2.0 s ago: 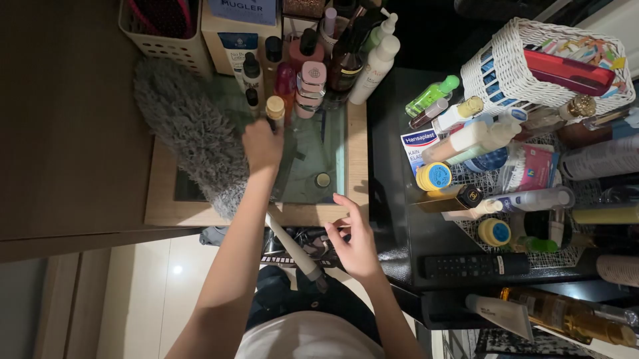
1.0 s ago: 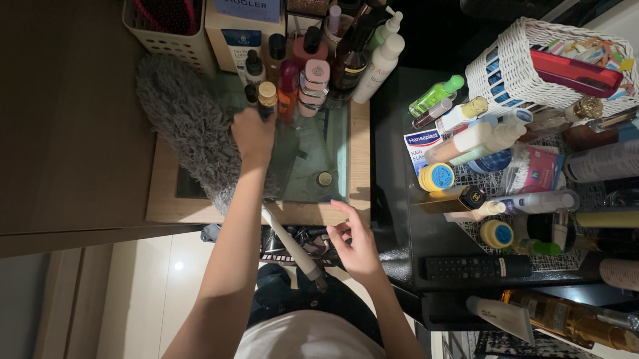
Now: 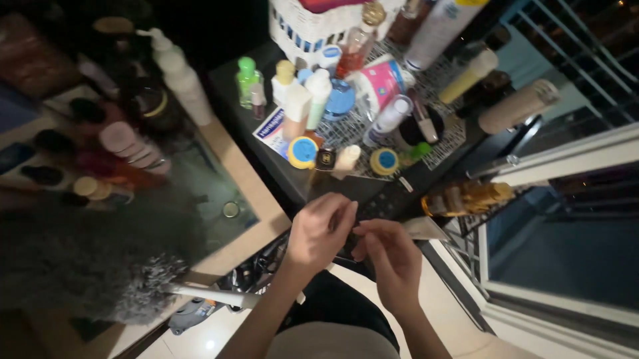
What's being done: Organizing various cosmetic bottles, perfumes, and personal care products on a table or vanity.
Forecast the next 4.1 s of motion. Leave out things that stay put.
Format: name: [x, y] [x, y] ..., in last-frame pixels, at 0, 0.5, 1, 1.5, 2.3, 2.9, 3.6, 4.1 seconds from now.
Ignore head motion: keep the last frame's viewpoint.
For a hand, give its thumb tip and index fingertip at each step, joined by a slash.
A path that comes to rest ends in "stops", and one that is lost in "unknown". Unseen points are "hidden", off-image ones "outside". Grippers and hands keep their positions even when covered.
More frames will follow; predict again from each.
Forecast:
slim clear tube with silver cap: [490, 174] [490, 174] [547, 166] [344, 244] [158, 259] [85, 218] [88, 203] [86, 195]
small mauve vial with pale cap: [258, 102] [258, 102] [258, 102] [258, 102] [256, 94] [265, 93] [136, 190] [114, 192]
left hand: [355, 208]/[346, 211] [332, 214]/[330, 221] [292, 223]/[294, 225] [342, 267]/[340, 239] [182, 270]/[169, 259] [92, 224]/[66, 218] [92, 215]/[54, 207] [93, 220]/[55, 206]
right hand: [371, 238]/[365, 228] [547, 205]/[557, 195] [546, 160]/[561, 156] [345, 253]/[350, 221] [215, 121]/[225, 82] [235, 107]/[237, 89] [111, 204]/[101, 189] [100, 207]/[89, 189]

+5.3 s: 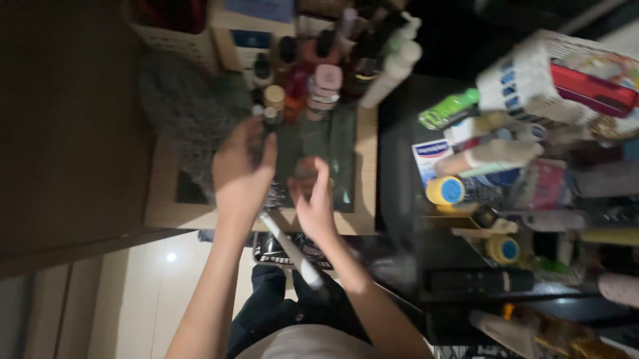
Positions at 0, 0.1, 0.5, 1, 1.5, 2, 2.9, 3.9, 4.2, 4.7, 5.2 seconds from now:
small dark bottle with black cap: hidden hidden hidden outside outside [514, 212] [315, 133] [296, 119] stops
gray fluffy duster with white handle: [200, 140] [200, 140] [200, 140] [200, 140] [200, 140] [200, 140] [225, 165] [217, 170] stops
left hand: [269, 139]/[257, 121] [288, 154]/[285, 150] [388, 233]/[386, 238] [473, 251]/[467, 255] [477, 246]/[475, 250] [351, 218]/[342, 224] [258, 239]/[247, 229] [246, 243]/[245, 243] [248, 245]/[246, 243] [247, 246]/[245, 244] [247, 250]/[245, 247]
right hand: [294, 185]/[308, 159] [311, 209]/[323, 187] [372, 284]/[383, 265] [431, 356]/[417, 336] outside outside [307, 136]/[318, 126] [288, 123]/[301, 112] [299, 123]/[298, 107] [302, 119]/[298, 108] [306, 124]/[313, 106]

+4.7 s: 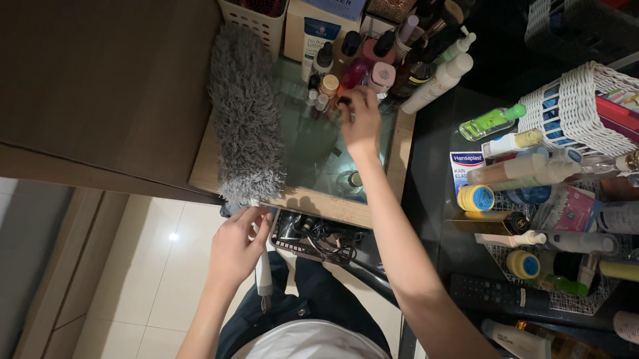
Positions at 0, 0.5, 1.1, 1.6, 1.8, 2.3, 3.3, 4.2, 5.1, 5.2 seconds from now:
long pink lip gloss tube: [588, 269] [588, 269] [588, 269] [588, 269] [588, 269] [588, 269] [588, 269] [589, 275] [509, 247] [436, 193]
left hand: [271, 218]/[268, 216] [270, 222]/[268, 218] [331, 140]/[326, 126] [340, 111]/[349, 99] [336, 108]/[338, 96] [309, 168]/[312, 165] [440, 250]/[446, 244] [427, 254]/[429, 252] [312, 177]/[318, 168] [309, 161]/[315, 143]
right hand: [343, 106]/[343, 93] [347, 112]/[357, 94] [339, 124]/[349, 112] [338, 124]/[348, 110] [341, 115]/[352, 104] [342, 114]/[350, 100] [398, 263]/[422, 238] [587, 283]/[588, 295] [517, 279]/[518, 258] [455, 214]/[457, 197]

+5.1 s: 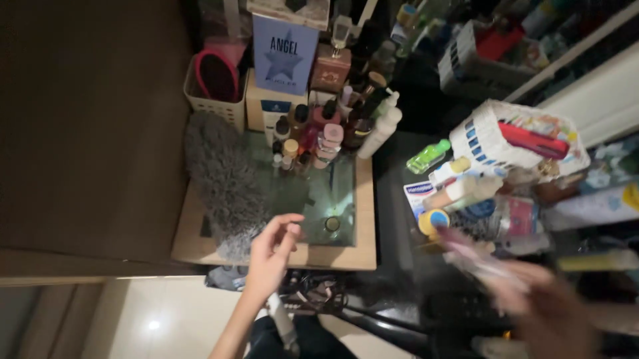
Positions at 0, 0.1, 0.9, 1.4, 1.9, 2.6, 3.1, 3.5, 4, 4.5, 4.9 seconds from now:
long pink lip gloss tube: [479, 259] [407, 223] [338, 81] [364, 85] hidden hidden hidden hidden hidden hidden hidden
small beige foundation bottle: [489, 252] [489, 252] [489, 252] [489, 252] [489, 252] [489, 252] [474, 246] [496, 266] [334, 196] [319, 170] [314, 169]
left hand: [295, 230]/[299, 220] [290, 216]/[292, 199] [261, 117]/[255, 94] [281, 186]/[288, 177] [276, 211]/[286, 200] [477, 253]/[468, 252] [415, 273]/[412, 268] [315, 245]/[313, 243] [286, 240]/[286, 237] [279, 243]/[280, 243] [272, 243]/[276, 245]
right hand: [494, 287]/[490, 268] [427, 238]/[425, 223] [360, 83]/[356, 71] [373, 72]/[369, 63] [417, 112]/[423, 100] [515, 346]/[495, 319] [467, 257]/[487, 247] [475, 269]/[503, 268] [328, 204]/[338, 197] [315, 178]/[325, 164] [313, 176]/[323, 162]

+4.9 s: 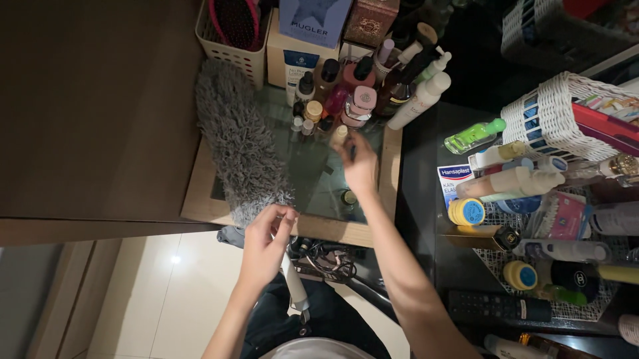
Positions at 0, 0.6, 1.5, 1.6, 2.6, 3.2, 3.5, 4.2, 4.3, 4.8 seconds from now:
foundation bottle with square white cap: [493, 182] [493, 182] [510, 171] [493, 160] [353, 147] [351, 132] stops
gold Chanel bottle with black cap: [485, 237] [485, 237] [485, 237] [485, 237] [485, 237] [485, 237] [485, 237] [487, 230] [491, 236] [423, 184]
left hand: [291, 214]/[294, 216] [294, 216]/[295, 219] [508, 186]/[496, 163] [492, 176]/[478, 153] [351, 159]/[342, 143] [339, 153]/[336, 140] [345, 160]/[343, 143] [469, 244]/[483, 215] [469, 246]/[482, 222] [384, 216]/[382, 193]
right hand: [337, 144]/[350, 130] [335, 141]/[352, 123] [539, 284]/[559, 272] [517, 281]/[535, 267] [345, 152]/[353, 137] [345, 147]/[360, 126] [353, 147]/[372, 125] [472, 241]/[511, 235] [472, 242]/[504, 234] [418, 192]/[436, 175]

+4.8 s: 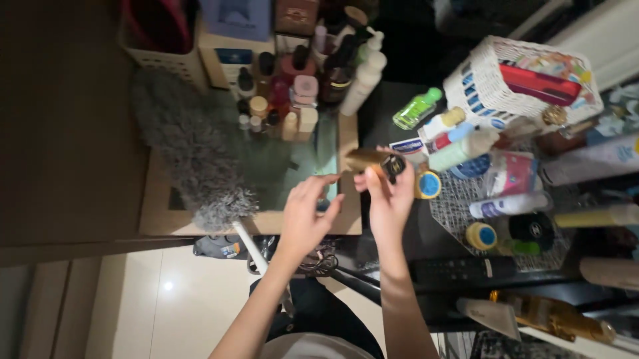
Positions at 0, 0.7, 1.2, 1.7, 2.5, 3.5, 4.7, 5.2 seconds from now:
gold Chanel bottle with black cap: [375, 163] [335, 123] [326, 105] [326, 105] [331, 114] [341, 140] [325, 107] [325, 107]
left hand: [342, 199]/[337, 177] [269, 205]/[272, 199] [274, 208]/[277, 201] [279, 210]/[281, 204] [288, 208]/[292, 200] [332, 171]/[316, 156] [282, 207]/[284, 200] [288, 203]/[290, 196]
right hand: [371, 171]/[386, 153] [325, 127]/[333, 109] [325, 120]/[336, 94] [330, 121]/[338, 95] [330, 117]/[344, 102] [344, 143]/[346, 131] [323, 126]/[336, 103] [334, 137]/[354, 116]

